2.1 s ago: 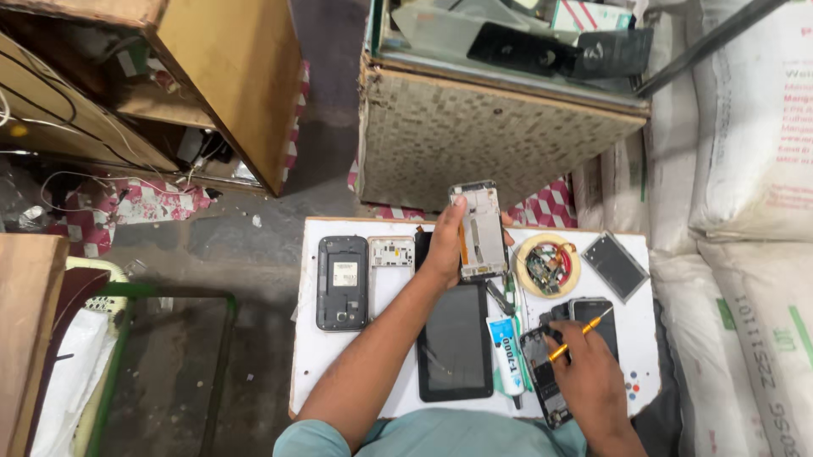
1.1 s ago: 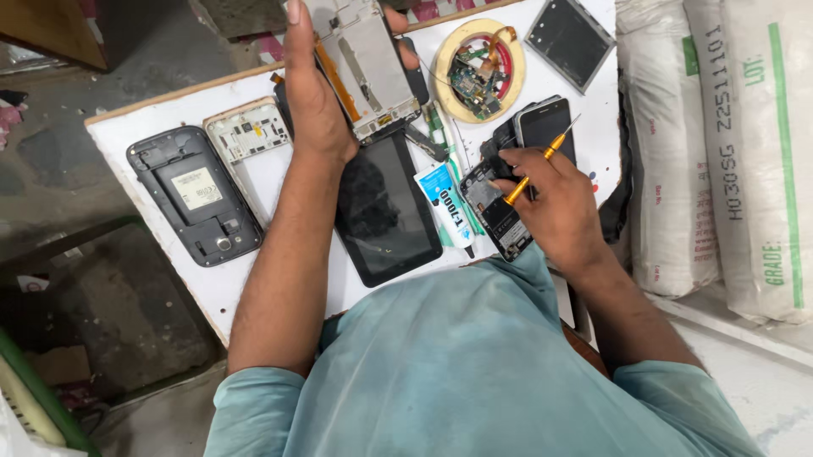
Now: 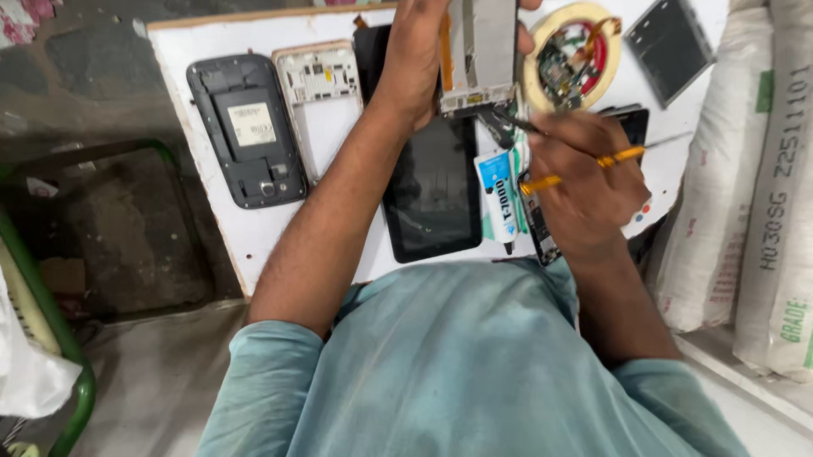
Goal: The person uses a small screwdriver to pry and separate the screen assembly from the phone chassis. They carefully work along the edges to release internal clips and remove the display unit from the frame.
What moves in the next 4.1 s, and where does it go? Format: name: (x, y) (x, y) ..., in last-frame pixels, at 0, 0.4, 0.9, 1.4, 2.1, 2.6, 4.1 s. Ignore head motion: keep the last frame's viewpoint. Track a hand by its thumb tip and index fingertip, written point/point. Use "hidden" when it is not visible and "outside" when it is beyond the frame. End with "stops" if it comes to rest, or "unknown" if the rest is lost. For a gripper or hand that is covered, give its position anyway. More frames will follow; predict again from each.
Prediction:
phone chassis with silver plate and orange ribbon cable: (480, 38) (489, 37) (497, 40) (501, 44) (510, 54) (510, 46) (501, 44)
small gold screwdriver: (594, 165) (558, 136) (568, 117) (564, 109) (552, 106) (561, 106) (597, 75)
small black plastic phone cover strip: (514, 121) (480, 88) (483, 81) (484, 83) (483, 86) (486, 85) (494, 84)
left hand: outside outside/(520, 13) outside/(535, 14) outside/(544, 15) (497, 6)/(514, 26) outside/(515, 21) outside/(527, 12)
right hand: (537, 141)/(539, 139) (501, 105)/(502, 111) (499, 100)/(508, 105) (497, 96)/(501, 99) (493, 104)/(500, 110) (480, 104)/(493, 101) (510, 98)/(537, 70)

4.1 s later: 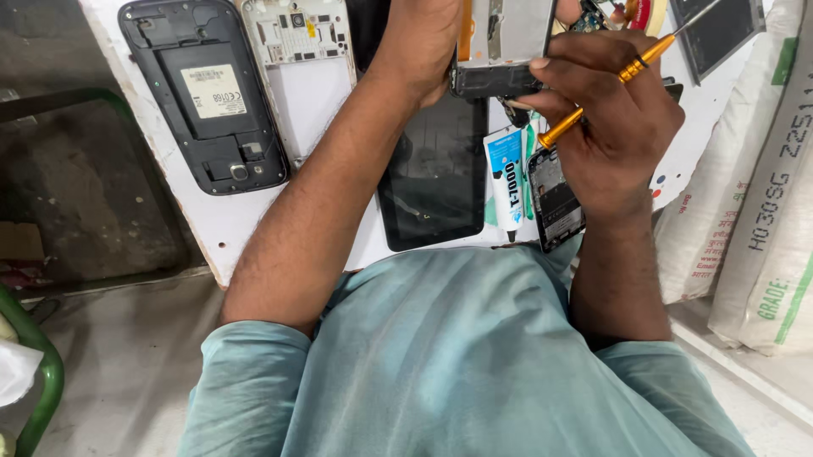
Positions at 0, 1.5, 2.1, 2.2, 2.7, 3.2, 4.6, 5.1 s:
phone chassis with silver plate and orange ribbon cable: (506, 25) (511, 25) (516, 25) (517, 24) (526, 29) (630, 13) (647, 26) (641, 34)
small gold screwdriver: (616, 81) (627, 75) (618, 77) (612, 90) (600, 92) (693, 87) (679, 88) (658, 106)
small black plastic phone cover strip: (497, 81) (503, 77) (505, 74) (508, 73) (510, 91) (600, 70) (603, 81) (600, 105)
left hand: outside outside outside outside outside/(515, 11) (588, 75)/outside (576, 87)/outside (559, 133)/outside
right hand: (514, 98)/(548, 71) (523, 91)/(567, 56) (534, 86)/(573, 43) (557, 76)/(580, 35) (546, 81)/(559, 63) (636, 67)/(660, 50) (611, 88)/(643, 66) (621, 103)/(621, 89)

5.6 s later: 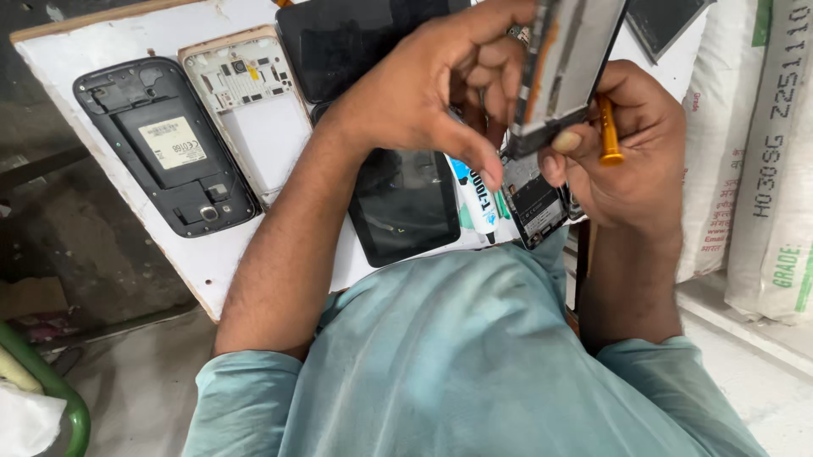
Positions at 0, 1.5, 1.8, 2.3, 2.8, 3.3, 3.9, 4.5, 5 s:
phone chassis with silver plate and orange ribbon cable: (569, 53) (554, 27) (556, 21) (558, 35) (572, 21) (545, 39) (459, 10) (468, 8) (473, 5)
small gold screwdriver: (606, 121) (658, 126) (655, 125) (631, 111) (623, 103) (607, 122) (688, 141) (677, 132) (607, 121)
small black plastic phone cover strip: (546, 133) (546, 115) (545, 106) (539, 112) (552, 101) (537, 138) (499, 116) (503, 102) (505, 91)
left hand: (503, 182)/(545, 4) (512, 99)/(539, 31) (515, 103)/(534, 35) (518, 119)/(531, 50) (528, 113)/(521, 56) (487, 124)/outside (375, 51)/outside (379, 43)/outside (394, 32)/outside
right hand: (567, 124)/(567, 99) (582, 141)/(603, 112) (586, 122)/(597, 116) (552, 116)/(580, 91) (545, 100)/(577, 70) (539, 126)/(551, 86) (745, 137)/(648, 105) (651, 128)/(688, 96) (591, 117)/(663, 91)

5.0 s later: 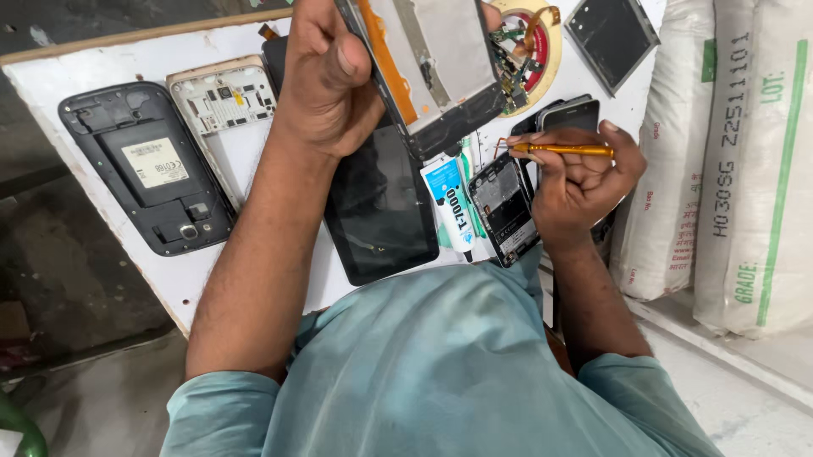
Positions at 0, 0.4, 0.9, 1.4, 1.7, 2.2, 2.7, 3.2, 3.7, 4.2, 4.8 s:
phone chassis with silver plate and orange ribbon cable: (426, 48) (435, 48) (435, 49) (446, 48) (455, 52) (451, 53) (450, 52) (451, 52) stops
small gold screwdriver: (560, 149) (554, 147) (545, 148) (598, 133) (673, 124) (643, 119) (637, 110) (631, 106) (646, 113) (639, 139) (643, 140)
small black plastic phone cover strip: (457, 122) (461, 118) (461, 117) (464, 120) (472, 133) (469, 142) stops
left hand: (355, 70)/(429, 7) (347, 53)/outside (349, 39)/(392, 8) (370, 48)/outside (383, 55)/(422, 1) (390, 60)/outside (389, 60)/outside (392, 62)/outside (393, 62)/outside (398, 62)/(451, 0) (406, 57)/outside
right hand: (547, 145)/(606, 123) (541, 146)/(598, 120) (533, 151)/(587, 118) (590, 127)/(665, 96) (680, 116)/(774, 81) (631, 114)/(762, 90) (622, 107)/(744, 81) (621, 114)/(737, 77) (628, 111)/(766, 91) (638, 134)/(797, 126) (640, 133)/(794, 130)

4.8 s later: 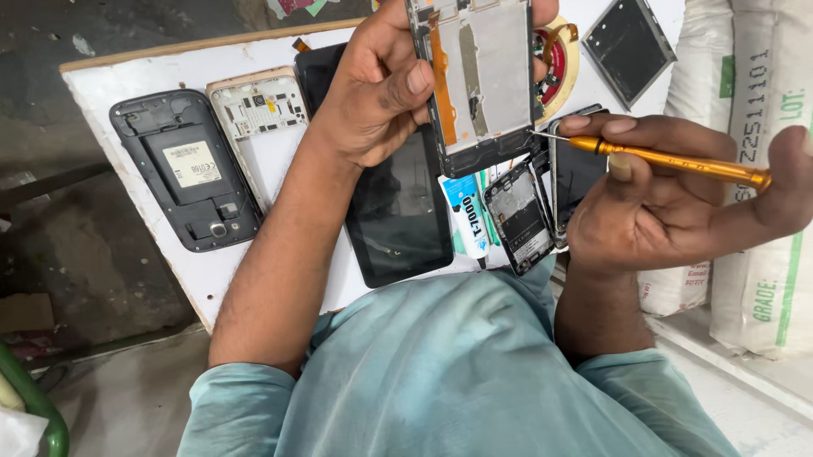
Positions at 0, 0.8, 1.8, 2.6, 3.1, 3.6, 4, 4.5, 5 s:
small gold screwdriver: (654, 156) (650, 146) (645, 132) (646, 141) (633, 156) (640, 152) (647, 152) (653, 152) (647, 155)
right hand: (651, 150)/(803, 151) (647, 139)/(791, 135) (637, 116)/(751, 112) (642, 134)/(772, 126) (627, 152)/(747, 157) (632, 146)/(755, 145) (640, 149)/(764, 148) (651, 150)/(781, 147) (641, 155)/(770, 150)

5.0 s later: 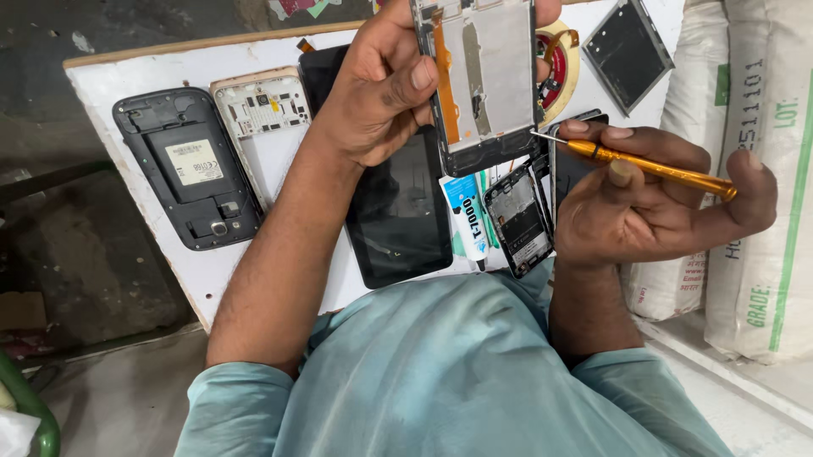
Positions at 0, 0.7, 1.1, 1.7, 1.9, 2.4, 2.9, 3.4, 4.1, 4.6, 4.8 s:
small gold screwdriver: (638, 163) (647, 150) (656, 121) (660, 131) (657, 146) (642, 167) (630, 175) (640, 172) (634, 172) (633, 162) (626, 163)
left hand: (432, 70)/(475, 20) (435, 73)/(487, 17) (432, 76)/(485, 16) (433, 74)/(485, 18) (427, 80)/(485, 13) (435, 74)/(487, 21) (435, 73)/(479, 30) (440, 69)/(486, 29) (441, 62)/(481, 22) (440, 53)/(479, 12) (437, 55)/(477, 13)
right hand: (632, 162)/(756, 160) (635, 147)/(772, 142) (600, 123)/(786, 120) (583, 128)/(784, 133) (579, 132)/(791, 139) (565, 157)/(642, 97) (560, 162)/(574, 119) (575, 162)/(589, 116) (581, 161)/(598, 121) (597, 167)/(601, 124) (595, 165)/(596, 122)

